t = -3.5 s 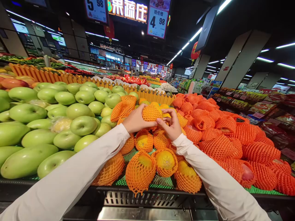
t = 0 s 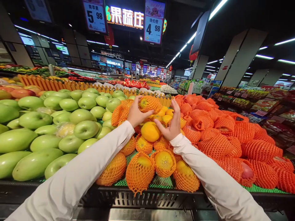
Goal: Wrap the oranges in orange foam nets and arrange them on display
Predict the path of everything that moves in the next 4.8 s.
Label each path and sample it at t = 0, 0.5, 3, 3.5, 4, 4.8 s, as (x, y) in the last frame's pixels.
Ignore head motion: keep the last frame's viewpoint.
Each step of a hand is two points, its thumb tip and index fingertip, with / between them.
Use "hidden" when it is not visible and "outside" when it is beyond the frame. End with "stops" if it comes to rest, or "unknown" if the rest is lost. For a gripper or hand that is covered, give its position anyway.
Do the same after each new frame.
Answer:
orange: (150, 131) (154, 127) (152, 125) (152, 127) (152, 126) (149, 128)
orange foam net: (150, 104) (146, 114) (156, 118) (152, 126) (152, 125) (149, 127)
left hand: (152, 111)/(144, 98) (144, 120)/(143, 105) (152, 110)/(149, 115) unknown
right hand: (156, 120)/(169, 102) (149, 130)/(155, 118) (158, 106)/(157, 116) (162, 121)/(159, 119) unknown

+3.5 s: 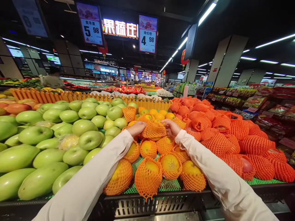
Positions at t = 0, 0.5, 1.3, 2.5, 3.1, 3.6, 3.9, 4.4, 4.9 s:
orange: (154, 132) (154, 131) (152, 133) (153, 132) (162, 114) (155, 121) (152, 120) (161, 121) (162, 121)
orange foam net: (154, 130) (154, 129) (152, 132) (152, 132) (162, 114) (155, 121) (152, 119) (161, 121) (162, 121)

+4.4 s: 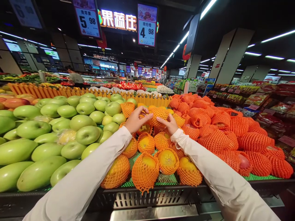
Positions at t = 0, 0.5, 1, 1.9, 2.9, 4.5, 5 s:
orange: (159, 117) (160, 117) (161, 119) (169, 114) (170, 114) (140, 110) (142, 114)
orange foam net: (159, 117) (160, 116) (161, 118) (169, 114) (170, 114) (140, 110) (142, 114)
orange: hidden hidden hidden hidden (129, 111) (110, 100) (112, 100)
orange foam net: (128, 109) (128, 109) (128, 109) (123, 105) (126, 112) (114, 110) (116, 110)
left hand: (154, 115)/(148, 114) (156, 117)/(151, 115) (155, 126)/(150, 117) (132, 114)/(130, 112) (138, 125)/(135, 117) (108, 95)/(104, 97) (109, 95)/(105, 96)
right hand: (156, 118)/(159, 112) (157, 120)/(158, 115) (162, 114)/(161, 114) (165, 112)/(172, 112) (166, 112)/(174, 112) (141, 104)/(139, 107) unknown

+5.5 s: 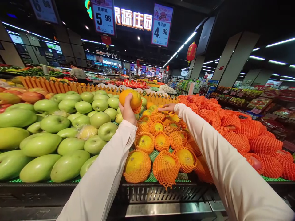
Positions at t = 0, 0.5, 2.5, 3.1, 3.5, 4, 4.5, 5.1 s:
orange: (130, 99) (132, 101) hidden hidden (142, 103) (161, 116) (163, 120) (169, 125)
orange foam net: (137, 109) (139, 109) hidden hidden (146, 113) (163, 125) (178, 114) (179, 116)

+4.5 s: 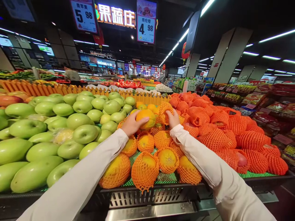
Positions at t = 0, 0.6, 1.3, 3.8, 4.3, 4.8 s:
orange: (146, 119) (152, 124) (150, 127) (152, 124) stops
orange foam net: (165, 113) (166, 114) (158, 117) (153, 122) (152, 126) (153, 126)
left hand: (150, 118)/(146, 113) (155, 134)/(155, 117) (158, 125)/(154, 118) (145, 121)/(143, 120) (147, 130)/(146, 124) (146, 132)/(145, 123)
right hand: (165, 111)/(165, 110) (164, 113)/(164, 112) (158, 117)/(156, 114) (157, 112)/(160, 118) unknown

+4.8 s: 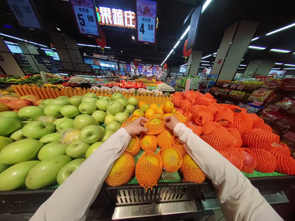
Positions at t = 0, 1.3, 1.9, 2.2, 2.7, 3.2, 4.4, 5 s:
orange: (155, 126) (158, 117) (159, 117) (160, 116) (160, 115) (162, 114) stops
orange foam net: (155, 125) (158, 116) (159, 116) (160, 115) (159, 115) (162, 114) stops
left hand: (148, 132)/(147, 122) (149, 116)/(149, 104) (151, 114)/(149, 109) (158, 122)/(152, 119) (156, 116)/(149, 116) (160, 126)/(155, 120) (156, 123)/(153, 123) (156, 121)/(148, 116)

